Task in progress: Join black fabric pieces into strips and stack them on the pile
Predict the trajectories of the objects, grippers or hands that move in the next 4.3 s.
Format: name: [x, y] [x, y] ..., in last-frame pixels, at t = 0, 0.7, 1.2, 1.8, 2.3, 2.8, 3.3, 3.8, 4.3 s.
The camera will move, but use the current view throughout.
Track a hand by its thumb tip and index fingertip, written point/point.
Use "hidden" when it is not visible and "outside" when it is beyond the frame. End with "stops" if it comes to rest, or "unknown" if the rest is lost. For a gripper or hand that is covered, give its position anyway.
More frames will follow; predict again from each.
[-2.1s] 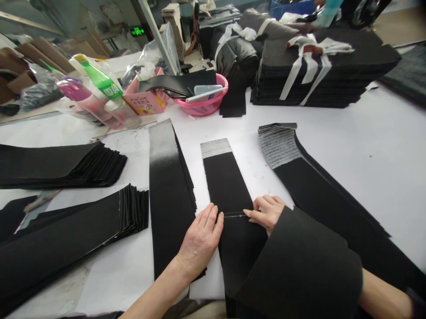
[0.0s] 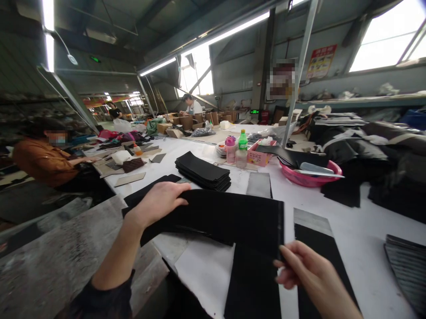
joined black fabric strip: [210, 215] [177, 209] [184, 210] stops
black fabric piece with wide glued end: [323, 266] [323, 266] [325, 292] [326, 289] [326, 291] [328, 300] [328, 309] [329, 318] outside
left hand: [188, 199]/[190, 194] [216, 239]/[215, 219] outside [313, 247]/[311, 223] [317, 249]/[306, 225] [316, 252]/[307, 226] [316, 252]/[312, 224] [314, 246]/[306, 224] [320, 272]/[320, 261]
right hand: [284, 248]/[285, 259] [295, 296]/[293, 300] [329, 246]/[328, 237] [328, 241]/[329, 234] [339, 247]/[332, 234] [342, 258]/[338, 261] [341, 264]/[333, 254] [344, 268]/[337, 258] [357, 271]/[350, 262]

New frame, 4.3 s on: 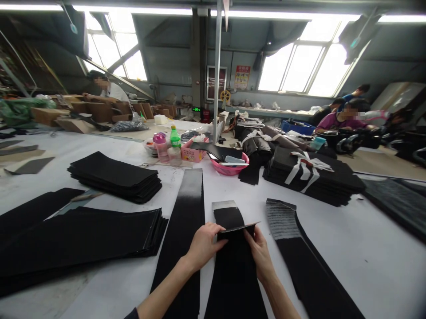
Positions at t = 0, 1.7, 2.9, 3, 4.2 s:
black fabric piece with wide glued end: [234, 284] [238, 290] [235, 265] stops
right hand: [245, 230]/[244, 225] [249, 241]/[251, 233] [250, 246]/[243, 237] stops

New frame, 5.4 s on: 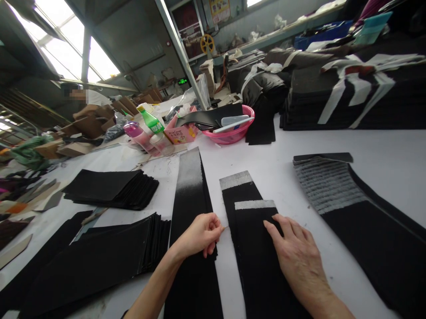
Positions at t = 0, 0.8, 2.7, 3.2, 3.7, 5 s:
black fabric piece with wide glued end: [264, 275] [267, 281] [268, 294] outside hidden [259, 240]
curved black fabric piece: [379, 261] [379, 261] [379, 261] [379, 261] outside outside
left hand: [227, 228]/[220, 235] [221, 237]/[212, 238] unknown
right hand: [280, 234]/[266, 223] [278, 235]/[266, 223] [291, 284]/[277, 281] [372, 250]/[353, 241] [346, 226]/[340, 222] unknown

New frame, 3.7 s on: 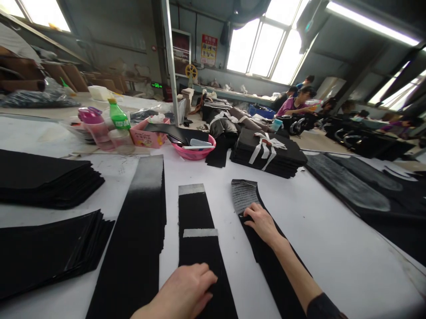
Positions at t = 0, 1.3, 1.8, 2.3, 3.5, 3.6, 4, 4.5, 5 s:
curved black fabric piece: [276, 261] [285, 268] [300, 288] [278, 287] [205, 300] [202, 301] [200, 301] [202, 295] [199, 296]
right hand: [247, 220]/[245, 217] [310, 240]/[318, 230] unknown

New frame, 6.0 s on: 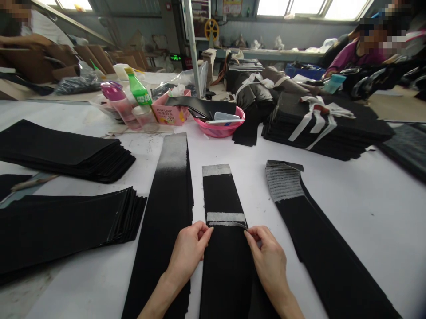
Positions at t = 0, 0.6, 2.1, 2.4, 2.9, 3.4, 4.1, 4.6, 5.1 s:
curved black fabric piece: [230, 282] [228, 283] [229, 278] [229, 278] [230, 280] [229, 280] [230, 283] [232, 287] [236, 290]
left hand: [213, 227]/[208, 240] [209, 222]/[205, 235] [208, 220]/[205, 234] [209, 219]/[204, 234] [209, 220]/[205, 235] [208, 220]/[204, 234] [208, 220]/[204, 234] [208, 224]/[213, 214] [210, 235]/[221, 219]
right hand: [248, 231]/[248, 238] [245, 225]/[248, 235] [246, 223]/[250, 234] [245, 223]/[250, 234] [246, 223]/[250, 233] [245, 223]/[249, 234] [245, 223]/[250, 232] [245, 222]/[251, 231] [247, 218]/[252, 226]

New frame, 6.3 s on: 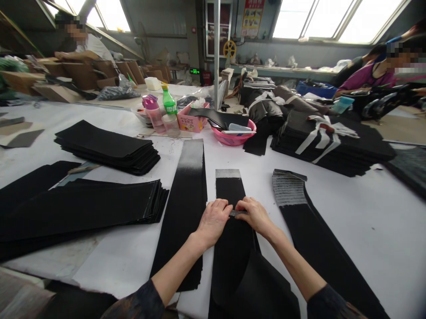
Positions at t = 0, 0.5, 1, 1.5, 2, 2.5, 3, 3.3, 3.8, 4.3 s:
black fabric piece with wide glued end: [233, 214] [234, 215] [237, 216] [239, 217] [242, 219] [242, 221] [243, 220] [243, 220] [239, 218] [231, 214]
curved black fabric piece: [241, 275] [241, 273] [242, 273] [243, 272] [244, 274] [243, 276] [244, 276] [245, 275] [244, 273] [240, 265]
left hand: [228, 214]/[232, 210] [229, 217]/[234, 212] [230, 219]/[235, 213] [231, 220]/[238, 213] [231, 221]/[242, 214] [232, 222]/[246, 215] [232, 222]/[246, 215] [233, 222]/[248, 216] [233, 222]/[248, 216] [224, 214]/[226, 215]
right hand: [238, 215]/[237, 212] [239, 215]/[238, 217] [241, 218]/[237, 217] [247, 218]/[241, 218] [251, 221]/[247, 221] [253, 221]/[253, 224] [254, 222]/[250, 221] [257, 223]/[249, 220] [259, 224]/[256, 225] [239, 219]/[231, 213]

